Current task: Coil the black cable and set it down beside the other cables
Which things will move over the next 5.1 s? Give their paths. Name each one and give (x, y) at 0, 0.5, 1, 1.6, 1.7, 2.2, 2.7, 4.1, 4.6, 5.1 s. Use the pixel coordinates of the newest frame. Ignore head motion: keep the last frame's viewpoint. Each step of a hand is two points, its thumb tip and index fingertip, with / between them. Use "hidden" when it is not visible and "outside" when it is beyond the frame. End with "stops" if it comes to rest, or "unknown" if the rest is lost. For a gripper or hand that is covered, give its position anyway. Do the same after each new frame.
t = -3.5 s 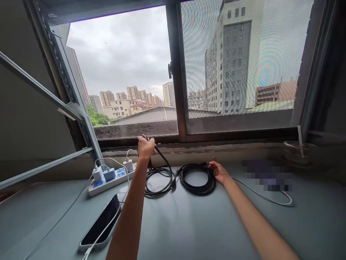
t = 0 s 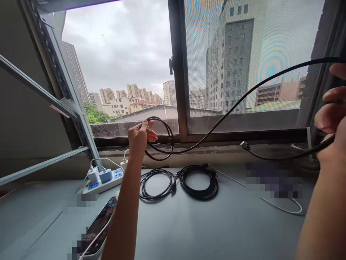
black HDMI cable: (216, 126) (218, 142) (216, 161) (200, 147) (199, 148) (202, 148) (216, 160) (202, 140) (204, 147) (192, 133)
left hand: (146, 121)/(155, 124) (129, 121)/(135, 125) (190, 138)/(205, 148) (181, 117)/(192, 116) (184, 118)/(194, 117) (182, 118)/(196, 132) (195, 122)/(205, 138) (185, 132)/(185, 141) (209, 152)/(207, 169) (197, 137)/(196, 138)

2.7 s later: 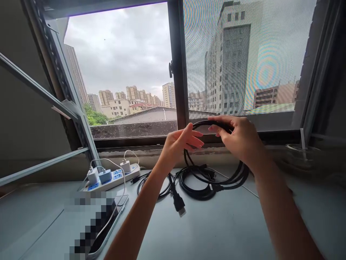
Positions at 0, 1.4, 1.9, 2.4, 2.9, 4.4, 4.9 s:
black HDMI cable: (214, 159) (200, 140) (202, 146) (190, 134) (191, 128) (191, 139) (194, 143)
left hand: (193, 123)/(203, 138) (184, 133)/(184, 142) (207, 152)/(205, 168) (196, 137)/(194, 138) (178, 124)/(182, 133) (172, 118)/(178, 135) (172, 117)/(172, 138)
right hand: (211, 127)/(207, 120) (201, 121)/(198, 110) (203, 126)/(192, 119) (192, 127)/(189, 117) (201, 121)/(210, 102) (197, 122)/(207, 129) (197, 123)/(197, 133)

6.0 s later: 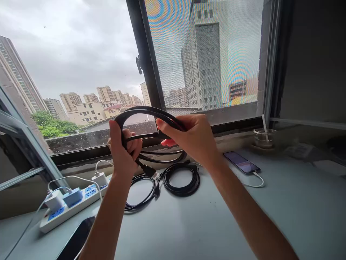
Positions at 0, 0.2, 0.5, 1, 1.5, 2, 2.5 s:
black HDMI cable: (151, 137) (149, 138) (158, 138) (179, 153) (183, 175) stops
left hand: (113, 117)/(126, 149) (120, 119)/(120, 150) (127, 119)/(129, 147) (162, 131)/(156, 151) (178, 158)/(174, 167) (172, 168)/(171, 165) (172, 172)/(166, 169)
right hand: (155, 125)/(162, 135) (153, 125)/(156, 132) (162, 113)/(160, 112) (174, 133)/(176, 128) (189, 164)/(182, 160) (189, 165)/(192, 166) (187, 164)/(189, 163)

